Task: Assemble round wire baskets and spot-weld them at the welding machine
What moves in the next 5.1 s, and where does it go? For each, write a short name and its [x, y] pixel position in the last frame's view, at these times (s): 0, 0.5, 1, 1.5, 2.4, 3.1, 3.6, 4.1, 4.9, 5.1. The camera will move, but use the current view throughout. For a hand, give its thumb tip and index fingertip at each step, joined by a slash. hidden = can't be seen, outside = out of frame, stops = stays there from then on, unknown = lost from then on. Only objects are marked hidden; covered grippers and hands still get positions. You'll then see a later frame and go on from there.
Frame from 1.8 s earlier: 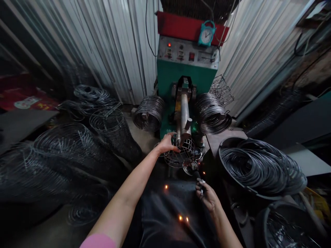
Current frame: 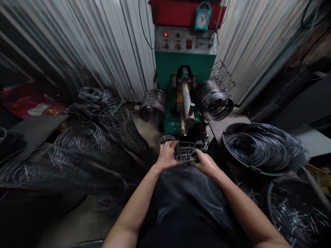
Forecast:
round wire basket: [184, 153] [186, 154] [190, 158] [186, 160] [184, 145] [184, 142] [181, 139] [180, 138] [184, 153] [184, 155]
left hand: [182, 162]/[179, 141] [185, 163]/[185, 142] [186, 167]/[186, 144] [185, 167]/[182, 143] [183, 150]/[180, 131] [184, 144]/[177, 126] [183, 138]/[175, 124] [175, 143]/[166, 133] [181, 161]/[182, 142] [182, 161]/[181, 142]
right hand: [193, 162]/[191, 156] [197, 162]/[193, 162] [193, 164]/[189, 162] [190, 165]/[186, 162] [186, 147]/[183, 146] [195, 151]/[194, 149] [209, 167]/[208, 166] [210, 167]/[209, 165] [188, 157]/[186, 156] [187, 160]/[182, 157]

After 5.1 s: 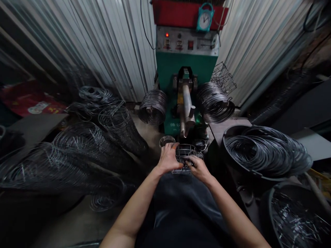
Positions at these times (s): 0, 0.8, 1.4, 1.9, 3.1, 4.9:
round wire basket: [184, 158] [183, 148] [183, 144] [183, 142] [183, 147] hidden
left hand: [181, 164]/[180, 144] [182, 150]/[182, 134] [183, 143]/[179, 128] [184, 142]/[179, 127] [172, 125]/[172, 125] [121, 191]/[119, 191]
right hand: [186, 163]/[181, 159] [187, 150]/[182, 148] [190, 148]/[189, 144] [195, 175]/[195, 176] [190, 129]/[191, 132] [184, 163]/[187, 163]

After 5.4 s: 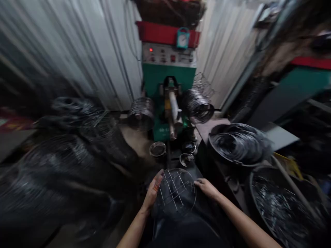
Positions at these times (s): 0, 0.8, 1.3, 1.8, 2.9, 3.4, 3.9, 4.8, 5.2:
round wire basket: [176, 192] [179, 193] [179, 187] [180, 186] [180, 186] [186, 185] [184, 182] [181, 188] [181, 188]
plain wire ring: hidden [239, 148] [222, 138] [214, 134] [228, 133] [204, 161] [182, 187] stops
wire ring with crossbar: hidden hidden hidden [144, 127] [118, 146] [147, 194] stops
left hand: [159, 177]/[162, 170] [167, 174]/[161, 167] [172, 164]/[170, 160] [154, 135]/[150, 127] [129, 138]/[124, 131] [170, 212]/[164, 182] [161, 191]/[163, 180] [165, 186]/[164, 179] [166, 193]/[166, 181]
right hand: [193, 179]/[194, 184] [244, 146]/[244, 146] [210, 122]/[212, 125] [207, 121]/[208, 124] [231, 127]/[237, 128] unknown

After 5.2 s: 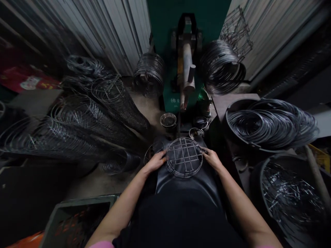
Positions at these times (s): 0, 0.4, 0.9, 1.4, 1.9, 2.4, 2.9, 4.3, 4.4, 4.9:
round wire basket: [184, 157] [184, 157] [182, 161] [182, 161] [182, 161] [182, 161] [182, 165] [183, 160] stops
wire ring with crossbar: [154, 156] [154, 156] hidden hidden hidden hidden [176, 136] [183, 161] stops
left hand: [169, 158]/[170, 149] [177, 176]/[167, 149] [173, 177]/[168, 150] [169, 154]/[169, 147] [168, 169]/[168, 150] [171, 174]/[163, 148] [157, 134]/[159, 130] [172, 158]/[170, 148] [176, 166]/[168, 148] [176, 166]/[168, 144]
right hand: [200, 151]/[198, 147] [199, 155]/[198, 149] [199, 157]/[197, 152] [199, 154]/[197, 150] [198, 157]/[196, 151] [199, 158]/[198, 152] [193, 148]/[190, 143] [197, 152]/[195, 148] [197, 153]/[196, 148] [203, 148]/[202, 145]

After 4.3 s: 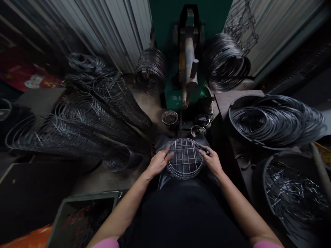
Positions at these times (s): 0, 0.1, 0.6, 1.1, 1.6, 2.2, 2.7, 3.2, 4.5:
round wire basket: [185, 158] [185, 158] [184, 159] [185, 158] [186, 164] [189, 129] [191, 126] [191, 127] [185, 118]
left hand: [174, 155]/[172, 146] [178, 164]/[170, 146] [178, 163]/[169, 142] [192, 139]/[188, 142] [189, 152]/[188, 144] [186, 137]/[186, 120] [189, 135]/[190, 120] [187, 134]/[187, 118] [184, 118]/[182, 104]
right hand: [199, 150]/[197, 146] [199, 150]/[198, 146] [205, 146]/[204, 143] [214, 141]/[214, 140] [218, 139]/[219, 138] [209, 146]/[207, 143] [196, 129]/[196, 128] [193, 133]/[190, 129] [190, 116]/[186, 116]

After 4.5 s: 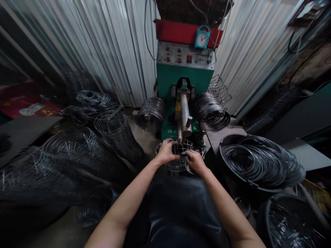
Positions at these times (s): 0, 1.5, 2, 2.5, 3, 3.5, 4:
round wire basket: [179, 156] [177, 148] [176, 161] [183, 164] [183, 167] [183, 169] [180, 164]
left hand: [179, 156]/[177, 143] [173, 154]/[163, 140] [173, 171]/[165, 150] [181, 174]/[180, 153] [181, 174]/[178, 152] [181, 177]/[181, 162] [179, 171]/[179, 156]
right hand: [185, 155]/[180, 154] [203, 165]/[205, 164] [202, 184]/[199, 182] [189, 170]/[187, 167] [188, 170]/[182, 168] [187, 175]/[182, 170] [184, 169]/[179, 166]

